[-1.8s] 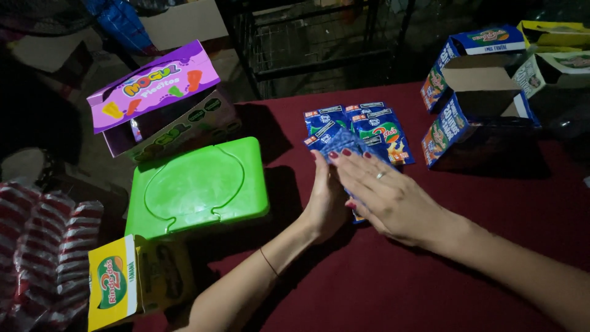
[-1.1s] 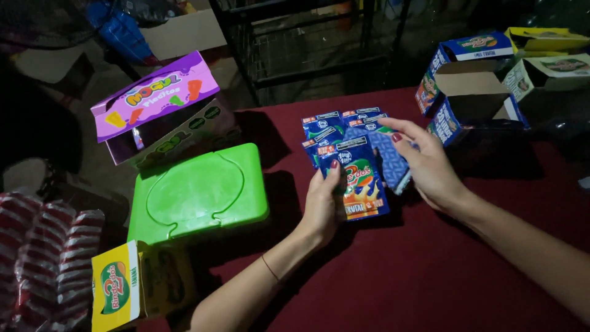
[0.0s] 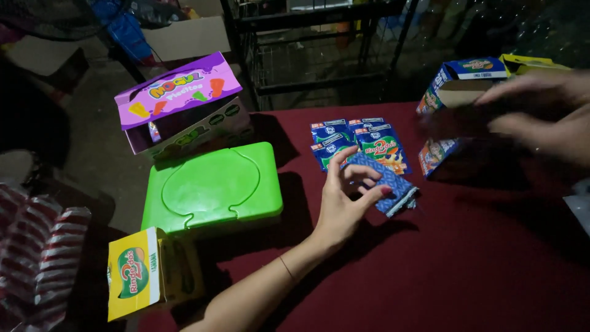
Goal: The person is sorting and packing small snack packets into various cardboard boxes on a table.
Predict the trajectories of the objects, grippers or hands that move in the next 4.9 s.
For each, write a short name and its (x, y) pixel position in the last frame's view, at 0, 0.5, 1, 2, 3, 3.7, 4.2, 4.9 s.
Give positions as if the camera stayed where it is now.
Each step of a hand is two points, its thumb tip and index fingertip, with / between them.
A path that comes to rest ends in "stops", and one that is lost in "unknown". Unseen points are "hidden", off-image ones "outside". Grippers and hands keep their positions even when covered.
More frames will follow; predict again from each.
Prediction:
blue patterned cloth: (383, 183) (383, 183) (383, 183) (364, 154) (387, 144) (363, 168) (366, 173) (370, 156)
blue Rinde 2 packet: (461, 120) (498, 114) hidden hidden hidden hidden hidden hidden
left hand: (385, 189)/(356, 148) (383, 186)/(365, 150) (365, 171)/(361, 151) (333, 163)/(323, 146) (334, 162)/(352, 176) (325, 161)/(342, 157) (316, 161)/(339, 156) (322, 162)/(344, 157)
right hand: (496, 129)/(483, 110) (496, 122)/(486, 104) (459, 165)/(470, 145) (362, 196)/(356, 163) (384, 156)/(384, 139) (372, 200)/(346, 184) (367, 198)/(347, 188) (378, 188)/(353, 170)

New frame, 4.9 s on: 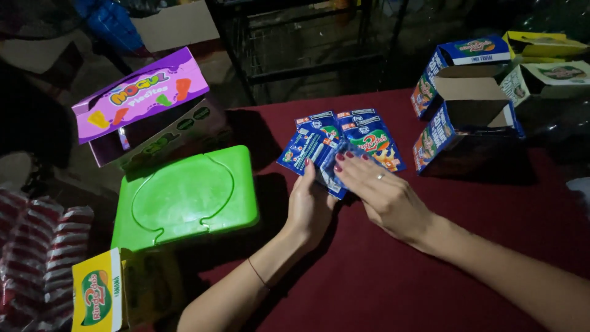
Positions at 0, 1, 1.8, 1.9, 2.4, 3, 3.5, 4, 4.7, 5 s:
blue patterned cloth: (348, 161) (352, 153) (352, 160) (349, 162) (371, 201) (331, 186) (344, 166) (341, 168) (331, 180) (348, 156)
blue Rinde 2 packet: (317, 161) (326, 167) (334, 171) (326, 161) (320, 167) (306, 160) (304, 162) (302, 160) (323, 153) (325, 164)
left hand: (307, 162)/(330, 155) (282, 160)/(327, 149) (288, 179)/(325, 158) (286, 177)/(319, 150) (300, 169)/(316, 170) (284, 166)/(304, 159) (280, 166)/(302, 153) (281, 165)/(302, 153) (292, 160)/(335, 158) (296, 155)/(332, 138)
right hand: (366, 188)/(338, 171) (333, 218)/(330, 162) (339, 208)/(338, 153) (344, 196)/(336, 158) (355, 170)/(344, 163) (332, 222)/(314, 209) (357, 188)/(330, 169) (353, 192)/(327, 172) (321, 243)/(319, 187) (331, 212)/(336, 153)

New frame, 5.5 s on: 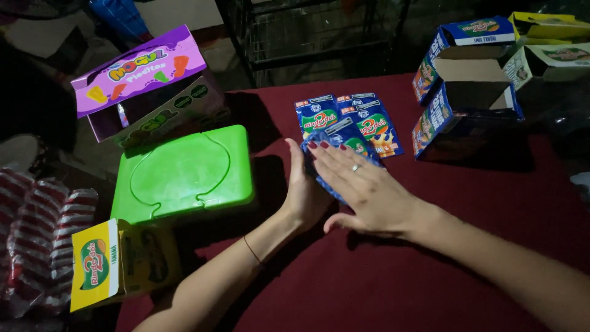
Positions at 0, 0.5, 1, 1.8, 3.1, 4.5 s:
blue patterned cloth: (327, 161) (359, 136) (359, 173) (359, 173) (359, 173) (369, 121)
blue Rinde 2 packet: (345, 146) (351, 172) (344, 172) (381, 145) hidden hidden
left hand: (285, 141)/(344, 138) (335, 152)/(352, 146) (329, 149)/(335, 141) (351, 165)/(336, 134) (349, 155)/(344, 135) (316, 142)/(320, 127)
right hand: (321, 232)/(316, 158) (351, 151)/(356, 115) (349, 161)/(354, 141) (384, 151)/(373, 135) (462, 157)/(466, 114) (358, 163)/(378, 126)

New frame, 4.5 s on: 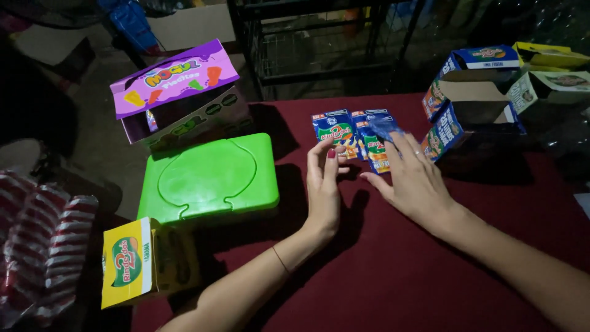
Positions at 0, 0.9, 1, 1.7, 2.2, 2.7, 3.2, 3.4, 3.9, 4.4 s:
blue patterned cloth: (387, 132) (387, 179) (379, 156) (353, 166) (358, 161) (352, 171) (358, 154) (356, 167) (371, 144) (370, 137)
blue Rinde 2 packet: (378, 149) (345, 153) (342, 153) (332, 150) (327, 147) (329, 146) (334, 147) (348, 146) (348, 154) (352, 159)
left hand: (332, 152)/(334, 138) (336, 152)/(347, 156) (326, 153)/(341, 151) (316, 152)/(335, 149) (309, 152)/(331, 146) (312, 152)/(336, 150) (320, 151)/(347, 144) (311, 148)/(354, 151) (315, 146)/(357, 139) (321, 149)/(358, 141)
right hand: (370, 174)/(389, 139) (383, 155)/(369, 158) (384, 151)/(373, 152) (361, 199)/(341, 180) (366, 193)/(343, 177) (360, 202)/(338, 180) (368, 191)/(346, 163) (359, 202)/(336, 178) (371, 180)/(354, 149) (376, 174)/(360, 144)

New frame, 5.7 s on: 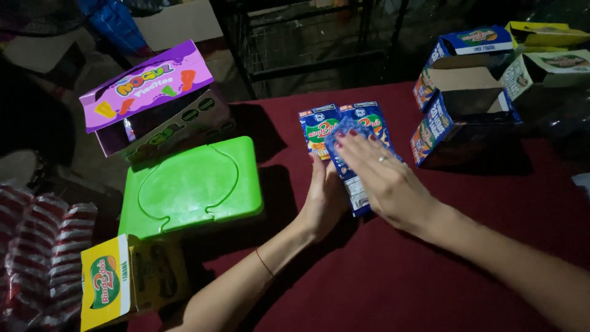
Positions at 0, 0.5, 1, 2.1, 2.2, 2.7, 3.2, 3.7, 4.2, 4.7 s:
blue patterned cloth: (350, 136) (345, 163) (380, 170) (349, 164) (355, 153) (352, 160) (352, 155) (347, 156) (357, 148) (358, 139)
blue Rinde 2 packet: (352, 172) (331, 151) (341, 139) (312, 145) (314, 148) (312, 148) (319, 146) (329, 145) (337, 155) (343, 163)
left hand: (312, 154)/(357, 143) (305, 157)/(334, 136) (338, 159)/(315, 126) (301, 151)/(317, 142) (301, 151)/(318, 141) (298, 151)/(317, 142) (308, 152)/(328, 147) (304, 149)/(349, 144) (308, 151)/(345, 137) (310, 151)/(345, 135)
right hand: (365, 172)/(340, 145) (348, 198)/(338, 159) (375, 151)/(366, 133) (361, 194)/(334, 180) (364, 186)/(341, 167) (354, 193)/(336, 175) (356, 190)/(336, 166) (352, 197)/(333, 173) (361, 180)/(341, 153) (364, 174)/(343, 147)

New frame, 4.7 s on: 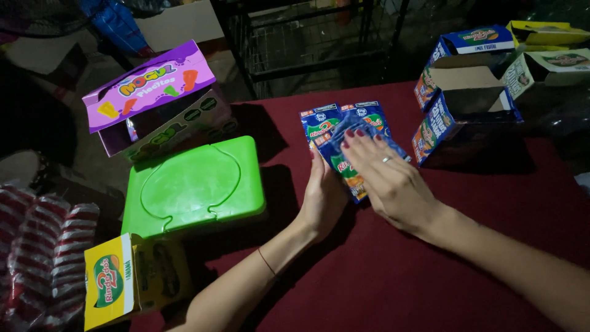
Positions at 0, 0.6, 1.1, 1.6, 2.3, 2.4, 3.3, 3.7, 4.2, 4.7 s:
blue patterned cloth: (361, 138) (355, 153) (366, 131) (370, 158) stops
blue Rinde 2 packet: (346, 163) (352, 185) (361, 178) (356, 173) (365, 171) (368, 172) (501, 60) (509, 80) hidden hidden
left hand: (313, 150)/(348, 134) (315, 149)/(362, 145) (346, 162)/(353, 155) (346, 159)/(347, 147) (346, 164)/(332, 141) (347, 165)/(334, 143) (316, 148)/(331, 142) (316, 149)/(333, 143) (315, 148)/(337, 143) (312, 148)/(331, 144)
right hand: (367, 174)/(346, 146) (356, 193)/(334, 165) (386, 152)/(368, 123) (367, 156)/(364, 136) (382, 170)/(368, 144) (377, 174)/(362, 154) (510, 77)/(511, 56) (525, 88)/(499, 62) (443, 131)/(461, 130) (372, 165)/(379, 142)

